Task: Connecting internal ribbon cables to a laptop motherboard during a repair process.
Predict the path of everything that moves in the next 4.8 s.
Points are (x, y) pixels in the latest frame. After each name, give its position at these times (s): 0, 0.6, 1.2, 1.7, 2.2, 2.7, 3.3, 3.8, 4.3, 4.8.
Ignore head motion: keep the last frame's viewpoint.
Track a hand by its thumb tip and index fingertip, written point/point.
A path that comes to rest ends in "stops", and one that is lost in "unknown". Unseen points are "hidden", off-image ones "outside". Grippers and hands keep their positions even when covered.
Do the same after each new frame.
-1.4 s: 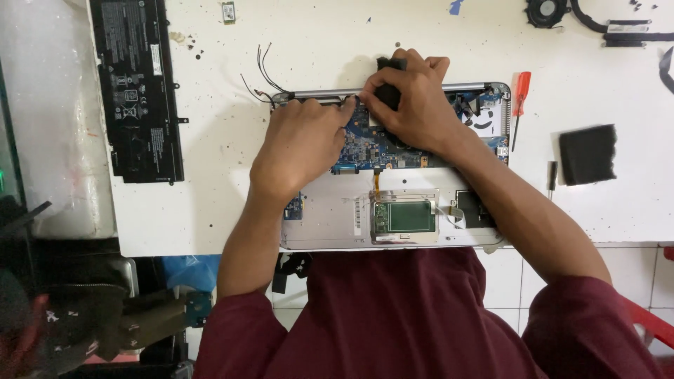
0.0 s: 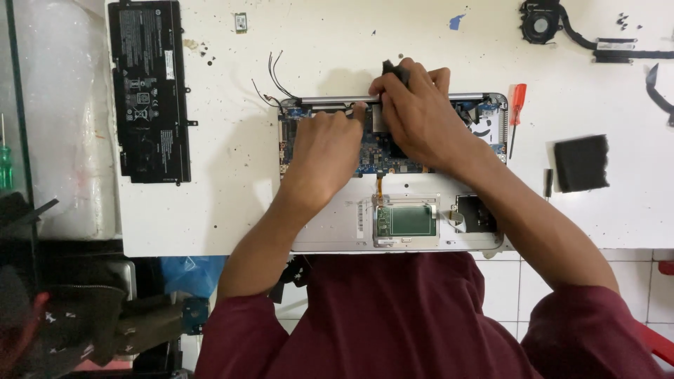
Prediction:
black foam sponge: (395, 76) (376, 147) (376, 146) (380, 138) (381, 143) (381, 146) (524, 145) (594, 170) (563, 169) (547, 174)
left hand: (343, 137)/(358, 103) (347, 140)/(358, 108) (344, 143)/(360, 104) (349, 142)/(359, 96) (349, 125)/(364, 104) (347, 103)/(339, 109) (344, 66)/(352, 64) (352, 162)/(356, 154) (350, 178)/(358, 167) (341, 178)/(351, 167)
right hand: (391, 94)/(376, 91) (382, 149)/(376, 146) (382, 149)/(384, 153) (392, 138)/(384, 136) (398, 148)/(387, 151) (388, 138)/(379, 139) (523, 139)/(524, 133) (600, 168)/(600, 155) (563, 165)/(561, 157) (521, 161)/(529, 156)

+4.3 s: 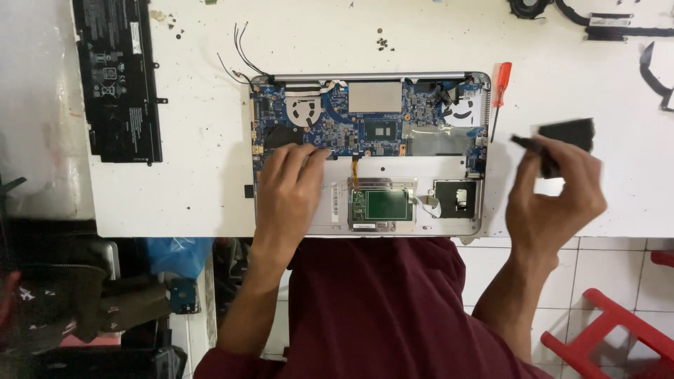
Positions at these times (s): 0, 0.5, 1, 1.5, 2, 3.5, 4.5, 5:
black foam sponge: (539, 154) (523, 159) stops
left hand: (319, 161)/(325, 149) (310, 161)/(318, 150) (306, 169)/(311, 158) (304, 166)/(307, 154) (305, 163)/(316, 153) (301, 166)/(313, 152) (302, 171)/(316, 150) (301, 170)/(317, 149)
right hand: (536, 148)/(534, 140) (490, 144)/(498, 139) (344, 171)/(319, 155) (347, 175)/(324, 158) (346, 184)/(323, 160) (339, 181)/(324, 157) (336, 177)/(326, 157) (334, 178)/(323, 155)

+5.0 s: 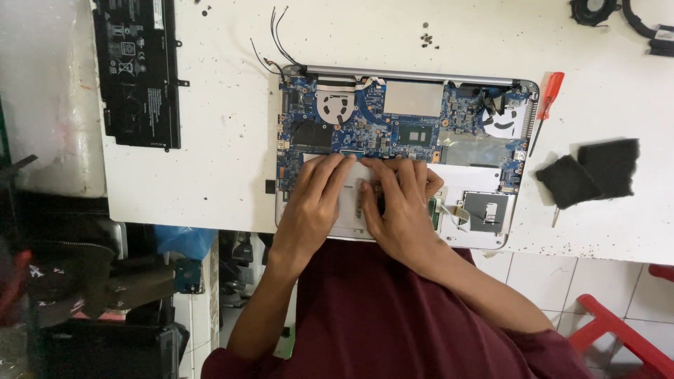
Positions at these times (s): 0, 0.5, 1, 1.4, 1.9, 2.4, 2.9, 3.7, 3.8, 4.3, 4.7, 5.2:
left hand: (335, 176)/(356, 156) (334, 177)/(353, 159) (337, 179)/(354, 162) (340, 180)/(355, 166) (336, 180)/(348, 163) (336, 177)/(350, 162) (332, 180)/(349, 163) (336, 193)/(350, 166) (347, 197)/(351, 166) (359, 210)/(348, 169) (365, 213)/(354, 178) (283, 247)/(282, 210)
right hand: (369, 187)/(360, 163) (364, 186)/(357, 162) (365, 188)/(358, 168) (360, 192)/(358, 170) (361, 191)/(356, 169) (359, 189)/(359, 159) (369, 186)/(355, 161) (362, 196)/(366, 166) (366, 206)/(373, 178) (360, 236)/(360, 212) (377, 241)/(374, 212) (417, 228)/(411, 195)

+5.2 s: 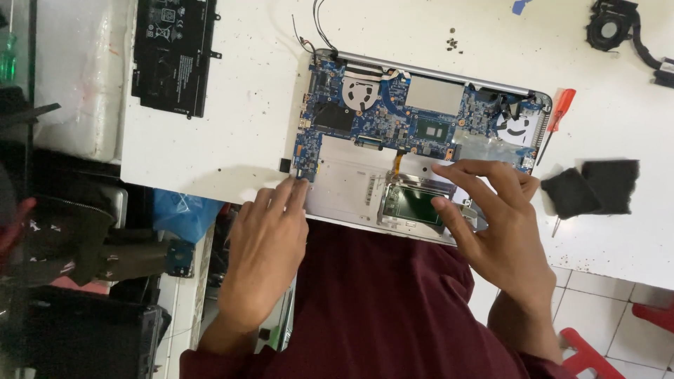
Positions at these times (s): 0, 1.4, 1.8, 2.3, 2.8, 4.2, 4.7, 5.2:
black cable with white end: (393, 74) hidden (409, 76) (402, 63) (407, 66) stops
left hand: (298, 216)/(302, 180) (381, 88)/(397, 87) (406, 64)/(403, 72) (399, 57)/(410, 52) (410, 53)/(407, 58) (407, 52)/(402, 67) (413, 50)/(408, 60) (407, 47)/(408, 62)
right hand: (437, 203)/(435, 171) (447, 195)/(447, 165) (460, 157)/(462, 127) (418, 85)/(408, 67) (453, 66)/(446, 61) (435, 73)/(431, 68) stops

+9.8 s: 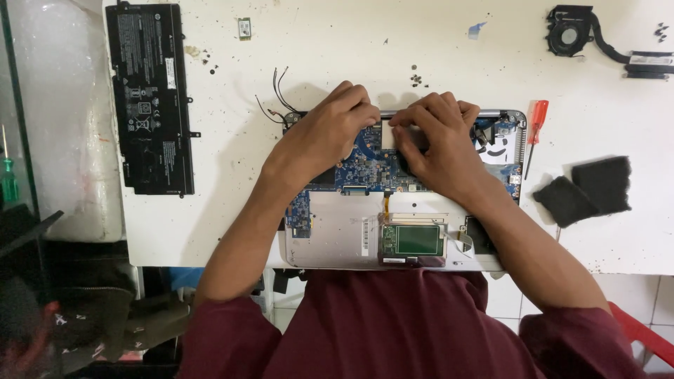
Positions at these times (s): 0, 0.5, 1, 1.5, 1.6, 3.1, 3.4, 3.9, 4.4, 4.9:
black cable with white end: (375, 122) (372, 124) (372, 124) (370, 122) (371, 119) (361, 123) (364, 122) (362, 125) stops
left hand: (374, 121)/(366, 128) (372, 117)/(365, 126) (367, 118)/(362, 130) (367, 118)/(363, 127) (369, 118)/(364, 121) (360, 118)/(355, 120) (361, 121)/(354, 122) (354, 134)/(352, 132) (357, 137)/(358, 134) (359, 138)/(359, 133)
right hand: (397, 133)/(392, 128) (392, 140)/(382, 136) (397, 140)/(381, 135) (399, 137)/(379, 125) (399, 135)/(380, 122) (398, 142)/(380, 128) stops

